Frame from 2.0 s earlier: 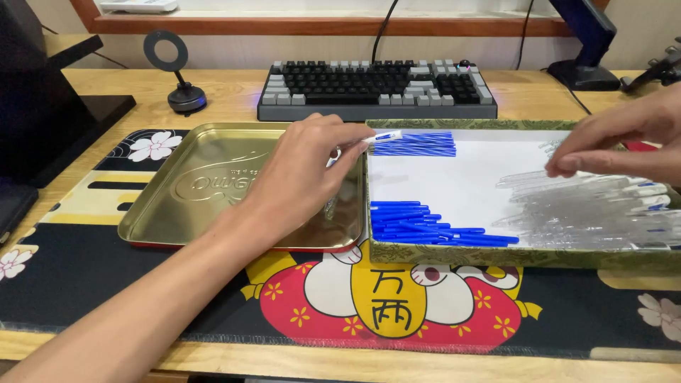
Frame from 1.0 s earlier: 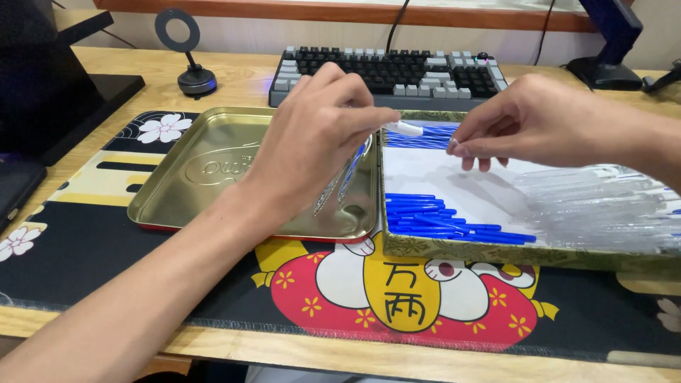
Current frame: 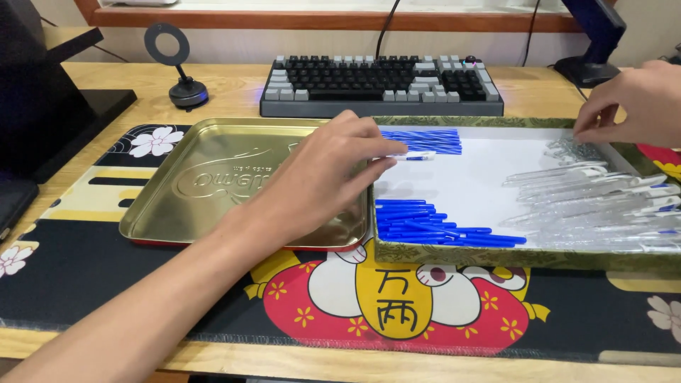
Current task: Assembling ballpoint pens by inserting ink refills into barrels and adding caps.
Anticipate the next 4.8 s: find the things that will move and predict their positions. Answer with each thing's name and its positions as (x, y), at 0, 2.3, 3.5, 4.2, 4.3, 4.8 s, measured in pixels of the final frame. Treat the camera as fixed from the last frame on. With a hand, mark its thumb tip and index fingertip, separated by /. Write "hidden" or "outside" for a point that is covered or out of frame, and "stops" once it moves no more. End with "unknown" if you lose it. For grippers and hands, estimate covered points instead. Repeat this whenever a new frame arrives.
clear pen barrel with white clip: (398, 157) (560, 174) hidden hidden hidden hidden
clear pen barrel with white clip: hidden (299, 185) (323, 150) (367, 171) (364, 173) (372, 156)
blue plastic pen plunger: hidden hidden (348, 110) (413, 120) (409, 118) (401, 113)
left hand: (390, 168)/(407, 152) (325, 152)/(309, 143) (342, 126)/(346, 122) (383, 145)/(407, 114) (383, 145)/(404, 113) (383, 144)/(402, 107)
right hand: (578, 140)/(587, 140) (614, 196)/(597, 180) (432, 160)/(419, 177) (396, 173)/(428, 212) (399, 170)/(421, 212) (390, 173)/(397, 200)

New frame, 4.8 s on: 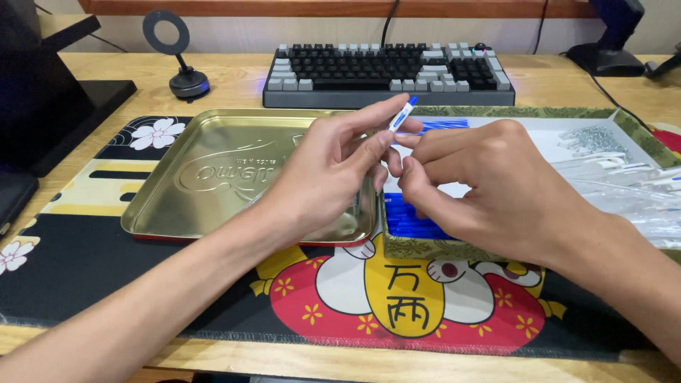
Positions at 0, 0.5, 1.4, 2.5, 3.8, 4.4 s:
clear pen barrel with white clip: (381, 147) (383, 145) (386, 127) (352, 110) (366, 126) (364, 134)
blue plastic pen plunger: (413, 101) (418, 110) hidden (423, 192) hidden hidden
bunch of blue pen plungers: (504, 234) (504, 234) (504, 234) (504, 234) (504, 234) (484, 234)
left hand: (394, 134)/(413, 95) (398, 151)/(417, 103) (395, 134)/(424, 107) (360, 117)/(387, 102) (376, 128)/(400, 122) (376, 134)/(396, 133)
right hand: (402, 165)/(409, 193) (398, 191)/(433, 217) (442, 101)/(440, 69) (430, 191)/(420, 188) (485, 191)/(463, 191) (501, 232)/(486, 219)

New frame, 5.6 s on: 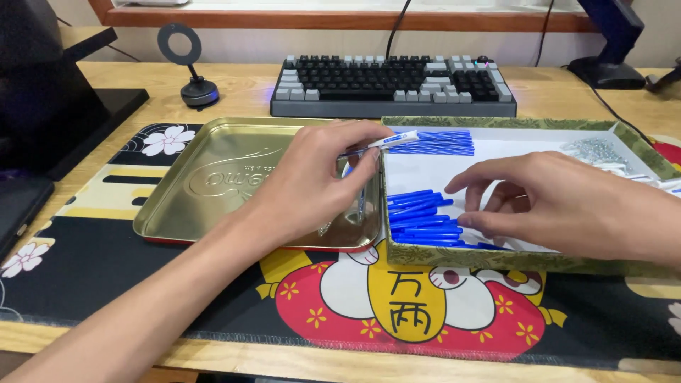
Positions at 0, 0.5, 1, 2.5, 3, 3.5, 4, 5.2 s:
bunch of blue pen plungers: (484, 246) (484, 246) hidden (476, 244) (484, 252) (489, 243) (490, 244) (434, 232)
right hand: (459, 220)/(446, 203) (464, 195)/(453, 207) (430, 220)/(401, 203) (500, 240)/(490, 255) (505, 250)/(507, 262) (507, 249)/(503, 251) (506, 253)/(511, 249) (432, 233)/(420, 222)

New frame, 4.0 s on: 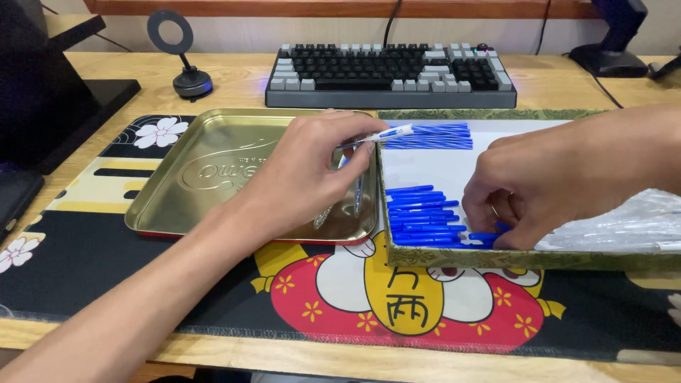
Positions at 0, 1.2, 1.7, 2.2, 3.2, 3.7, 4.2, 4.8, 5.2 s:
clear pen barrel with white clip: (367, 138) (364, 137) (371, 145) (391, 164) (383, 131) (374, 118) (364, 108) (360, 109) (362, 118)
thin blue ink refill: hidden hidden hidden hidden (434, 137) (481, 95) (429, 102) (414, 112) (422, 114)
bunch of blue pen plungers: (487, 236) (430, 224) stops
left hand: (373, 145)/(394, 134) (369, 143)/(389, 136) (375, 153)/(395, 138) (389, 170)/(415, 153) (377, 145)/(398, 117) (381, 126)/(391, 108) (369, 113)/(381, 99) (368, 113)/(381, 109) (370, 123)/(380, 119)
right hand: (503, 245)/(508, 242) (428, 226)/(416, 214) (473, 206)/(471, 214) (426, 180)/(406, 153) (459, 146)/(444, 149) (541, 94)/(524, 91) (472, 97)/(467, 98) (443, 121)/(441, 102) (446, 124)/(446, 103)

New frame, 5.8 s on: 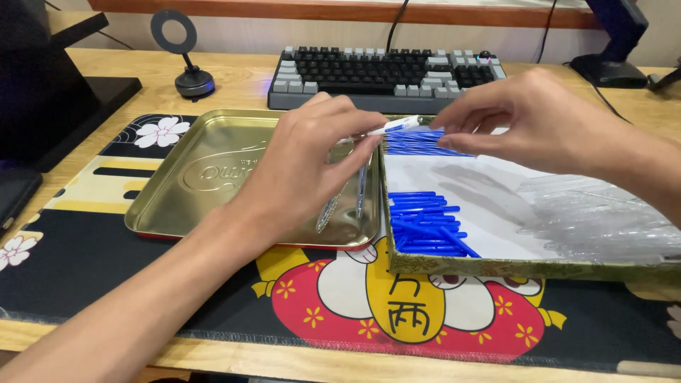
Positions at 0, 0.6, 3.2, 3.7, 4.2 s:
clear pen barrel with white clip: (375, 131) (377, 147) hidden hidden hidden
left hand: (379, 139)/(386, 130) (367, 148)/(389, 131) (390, 130)/(405, 137) (381, 124)/(399, 136) (349, 138)/(355, 136)
right hand: (443, 145)/(434, 132) (450, 163)/(428, 158) unknown

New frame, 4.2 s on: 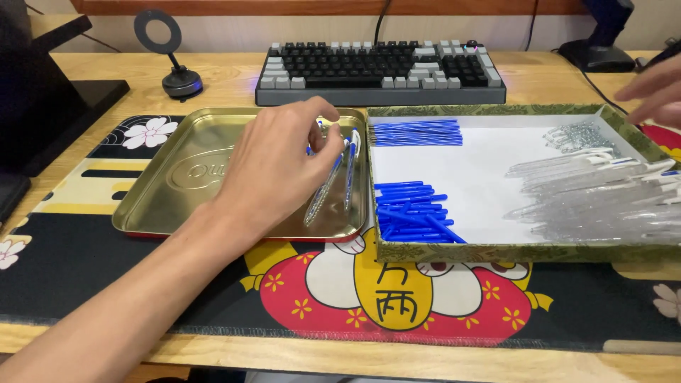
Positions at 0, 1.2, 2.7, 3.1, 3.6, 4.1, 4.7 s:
clear pen barrel with white clip: (326, 186) (357, 132) (370, 117) (375, 119) (389, 126) (360, 125) (363, 131)
blue plastic pen plunger: hidden (388, 96) hidden (437, 112) (470, 92) (481, 89) (406, 206)
left hand: (332, 130)/(339, 128) (364, 133)/(385, 120) (363, 125)/(374, 111) (363, 128)/(379, 115) (378, 126)/(401, 143) (354, 120)/(371, 155) (356, 124)/(367, 162)
right hand: (649, 105)/(621, 113) (365, 160)/(416, 192) (409, 94)/(410, 69) (444, 121)/(432, 102) (507, 91)/(477, 80) (513, 75)/(499, 79) (424, 210)/(411, 206)

